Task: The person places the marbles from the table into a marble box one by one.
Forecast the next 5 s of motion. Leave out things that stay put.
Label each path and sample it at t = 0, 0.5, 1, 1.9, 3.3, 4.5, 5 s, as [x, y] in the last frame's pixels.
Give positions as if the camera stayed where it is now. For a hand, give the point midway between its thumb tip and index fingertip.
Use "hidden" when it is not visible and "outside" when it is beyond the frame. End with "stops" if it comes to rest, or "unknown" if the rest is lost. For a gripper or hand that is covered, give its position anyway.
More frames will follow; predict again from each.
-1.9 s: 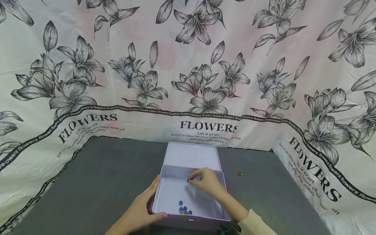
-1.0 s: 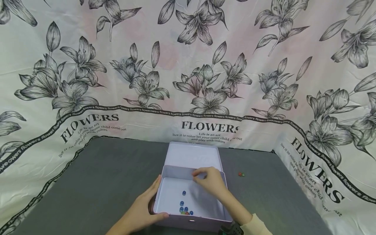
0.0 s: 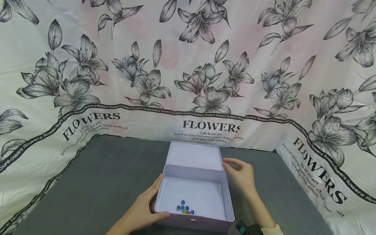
red marble: [241, 174] [241, 174] [241, 174] [241, 174] [240, 171] [226, 160] [206, 162]
right hand: [226, 161] [245, 160] [249, 166] [246, 173] [242, 170] [228, 159] [208, 161]

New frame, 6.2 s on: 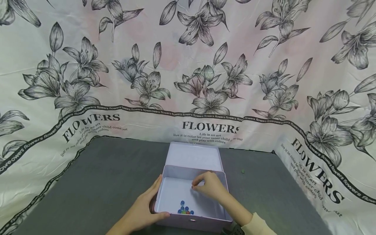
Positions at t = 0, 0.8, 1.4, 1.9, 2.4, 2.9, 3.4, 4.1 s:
red marble: [192, 187] [178, 205] [178, 205] hidden hidden hidden hidden hidden
right hand: [195, 186] [204, 169] [229, 164] [250, 165] [248, 172] stops

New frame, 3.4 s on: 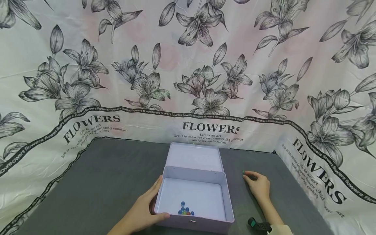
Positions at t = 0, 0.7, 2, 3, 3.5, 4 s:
green marble: [244, 172] [244, 172] [238, 169] [209, 162] [196, 173] [192, 192]
right hand: [247, 173] [247, 171] [241, 168] [211, 162] [198, 173] [197, 189]

